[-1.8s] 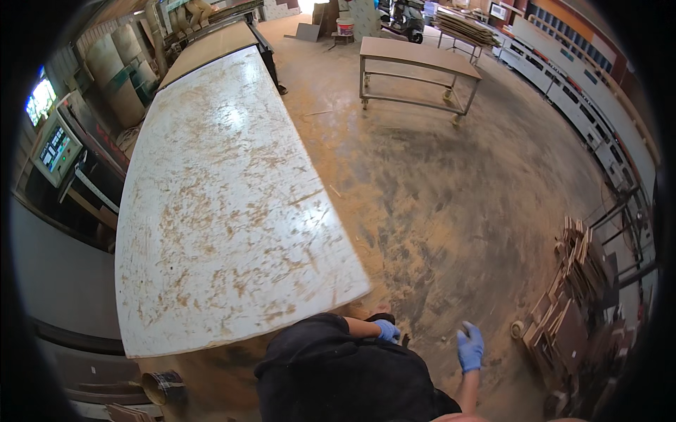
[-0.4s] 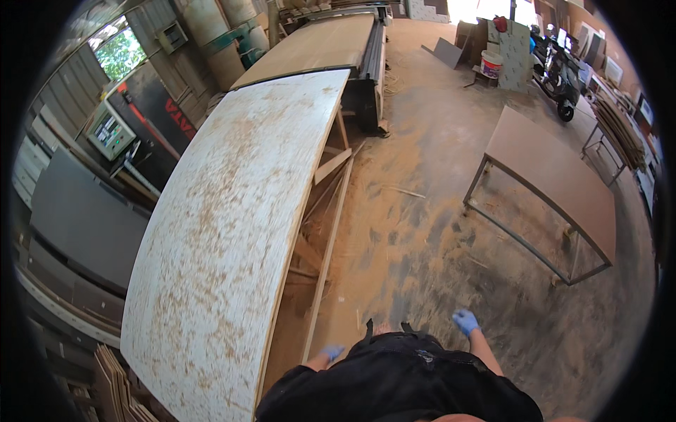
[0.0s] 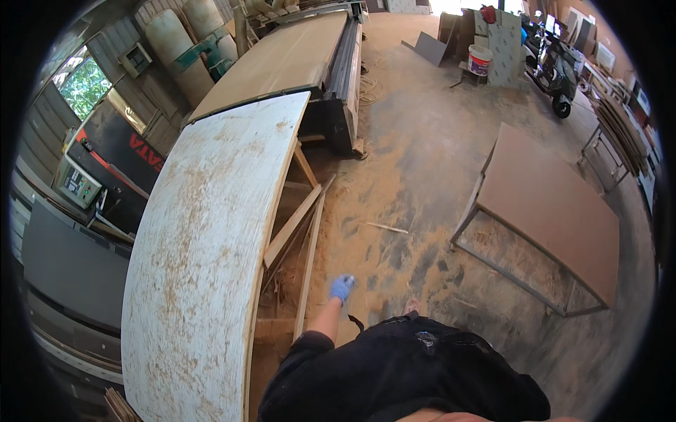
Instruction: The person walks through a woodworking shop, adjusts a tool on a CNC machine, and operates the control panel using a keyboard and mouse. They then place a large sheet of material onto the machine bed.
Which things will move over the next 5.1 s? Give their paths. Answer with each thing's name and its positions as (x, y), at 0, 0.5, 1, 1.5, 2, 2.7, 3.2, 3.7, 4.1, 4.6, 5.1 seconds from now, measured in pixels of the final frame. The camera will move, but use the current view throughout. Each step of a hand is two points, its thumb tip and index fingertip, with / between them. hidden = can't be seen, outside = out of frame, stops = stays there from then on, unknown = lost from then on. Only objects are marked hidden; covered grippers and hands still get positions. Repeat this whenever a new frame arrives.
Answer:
left hand: (355, 279)/(351, 279) (354, 255)/(350, 258) (369, 119)/(367, 123) (370, 131)/(367, 137) (380, 64)/(378, 67) (384, 67)/(382, 71) (395, 37)/(394, 39) (392, 41)/(391, 45) (385, 26)/(384, 28) (382, 27)/(381, 29) (370, 18)/(369, 20)
right hand: (473, 350)/(474, 348) (438, 189)/(440, 191) (463, 184)/(465, 188) (428, 92)/(430, 95) (451, 107)/(452, 111) (426, 54)/(427, 57) (440, 58)/(440, 59) (422, 34)/(422, 36) (425, 44)/(426, 45) (402, 20)/(402, 22) (388, 19)/(389, 20)

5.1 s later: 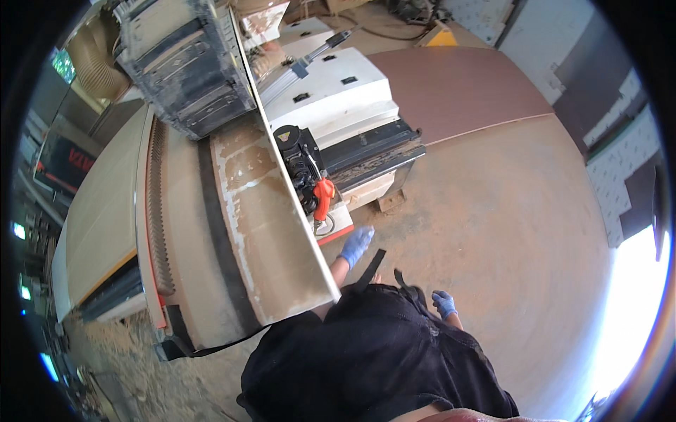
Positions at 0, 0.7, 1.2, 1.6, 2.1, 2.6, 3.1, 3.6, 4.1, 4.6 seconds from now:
small dark metal collar clamp: hidden hidden (303, 64) (303, 64) (312, 62) (317, 56) stops
left hand: (371, 234)/(371, 229) (345, 145)/(327, 142) (299, 78)/(282, 70) (305, 81)/(286, 74) (319, 75)/(307, 66) (326, 74)/(313, 66) (327, 71)/(315, 66) (323, 69)/(314, 67) stops
right hand: (431, 294)/(430, 292) (422, 131)/(418, 130) (304, 78)/(306, 77) (310, 81)/(306, 72) (320, 73)/(311, 68) (329, 62)/(314, 63) (327, 68)/(318, 66) (331, 65)/(318, 65) (330, 62)/(315, 67) (319, 70)/(308, 72)

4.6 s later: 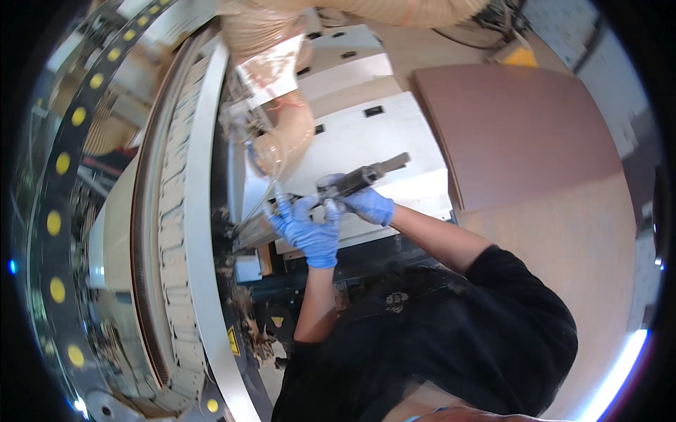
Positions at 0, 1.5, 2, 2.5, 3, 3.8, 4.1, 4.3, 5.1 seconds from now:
small dark metal collar clamp: (326, 194) (329, 200) (338, 226) (435, 237) (567, 243) (546, 194) (550, 174) (548, 156) (501, 96)
left hand: (329, 200)/(317, 201) (333, 200)/(323, 190) (341, 230)/(316, 207) (371, 202)/(348, 182) (326, 167)/(318, 166) (402, 174)/(372, 181) (432, 155)/(409, 151) (436, 143)/(415, 136) (399, 81)/(381, 73)
right hand: (332, 196)/(321, 186) (340, 197)/(332, 189) (353, 223)/(344, 222) (440, 224)/(433, 230) (565, 238)/(561, 234) (544, 190)/(542, 188) (548, 170)/(546, 168) (546, 152)/(546, 153) (495, 101)/(495, 98)

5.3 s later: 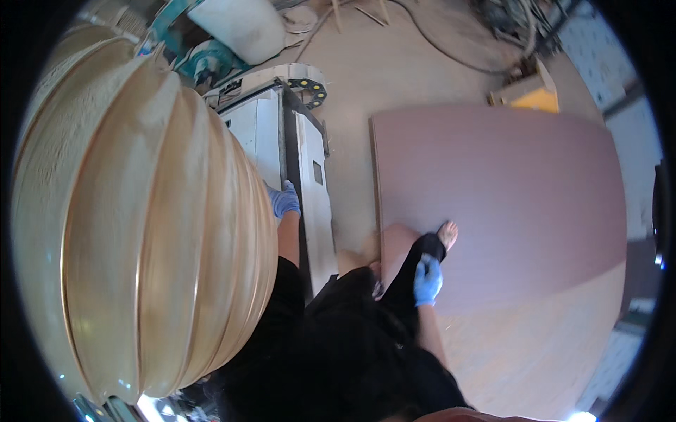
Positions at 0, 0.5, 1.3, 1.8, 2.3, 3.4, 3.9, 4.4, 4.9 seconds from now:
left hand: (289, 181)/(261, 180) (275, 158)/(248, 143) (278, 162)/(263, 145) (281, 152)/(265, 145) (253, 142)/(238, 150) (151, 108)/(151, 116) (158, 109)/(151, 121) (160, 109)/(157, 115) (153, 106)/(161, 113)
right hand: (421, 263)/(424, 258) (445, 244)/(446, 241) (433, 175)/(432, 170) (295, 82)/(295, 85) (174, 101)/(164, 100) (164, 104)/(159, 107) (160, 109)/(155, 111) (157, 103)/(153, 109) (157, 99)/(152, 104)

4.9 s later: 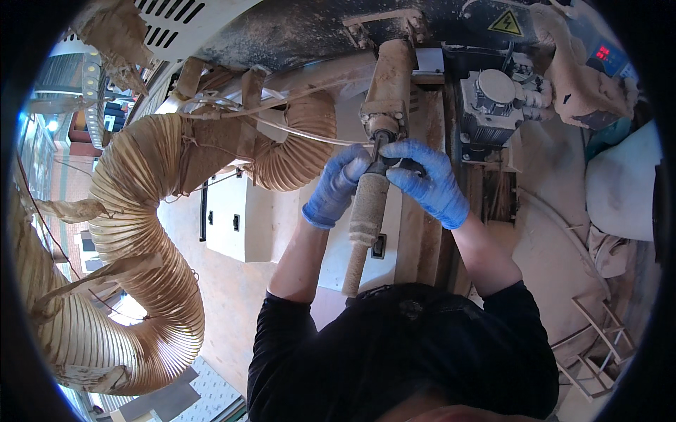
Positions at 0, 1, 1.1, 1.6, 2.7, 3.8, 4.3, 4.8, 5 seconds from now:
small dark metal collar clamp: (410, 167) (414, 163) (414, 160) (410, 161) (406, 174) (385, 212) hidden hidden hidden
small dark metal collar clamp: (379, 151) (379, 150) (381, 150) (380, 149) (365, 161) hidden hidden hidden hidden
left hand: (369, 167)/(373, 170) (364, 151)/(368, 138) (373, 156)/(375, 144) (380, 161)/(379, 139) (367, 154)/(372, 149) (365, 207)/(370, 198) (366, 242)/(377, 242) (338, 257)/(350, 255) (330, 274)/(337, 272)
right hand: (389, 177)/(384, 155) (394, 164)/(395, 151) (395, 162)/(397, 149) (390, 160)/(392, 143) (382, 167)/(391, 149) (371, 214)/(375, 208) (364, 260)/(368, 249) (325, 298)/(320, 287) (330, 310)/(322, 301)

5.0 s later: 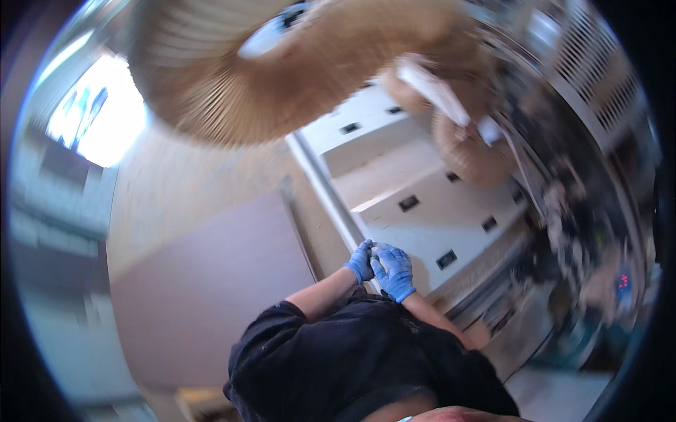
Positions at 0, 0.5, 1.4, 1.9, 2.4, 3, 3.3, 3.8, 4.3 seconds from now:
small dark metal collar clamp: hidden (300, 300) (248, 271) (310, 331) hidden hidden hidden hidden hidden
left hand: (368, 240)/(378, 245) (287, 294)/(292, 294) (244, 270)/(238, 269) (301, 335)/(303, 333) (338, 301)/(340, 308) (281, 266)/(282, 274) (247, 240)/(247, 247) (212, 172)/(212, 176) (213, 138)/(212, 141)
right hand: (372, 263)/(373, 250) (366, 263)/(364, 251) (312, 214)/(307, 206) (279, 211)/(281, 209) (305, 167)/(309, 165) (294, 159)/(298, 161) (286, 144)/(288, 145) (280, 113)/(283, 113) (282, 114)/(283, 116)

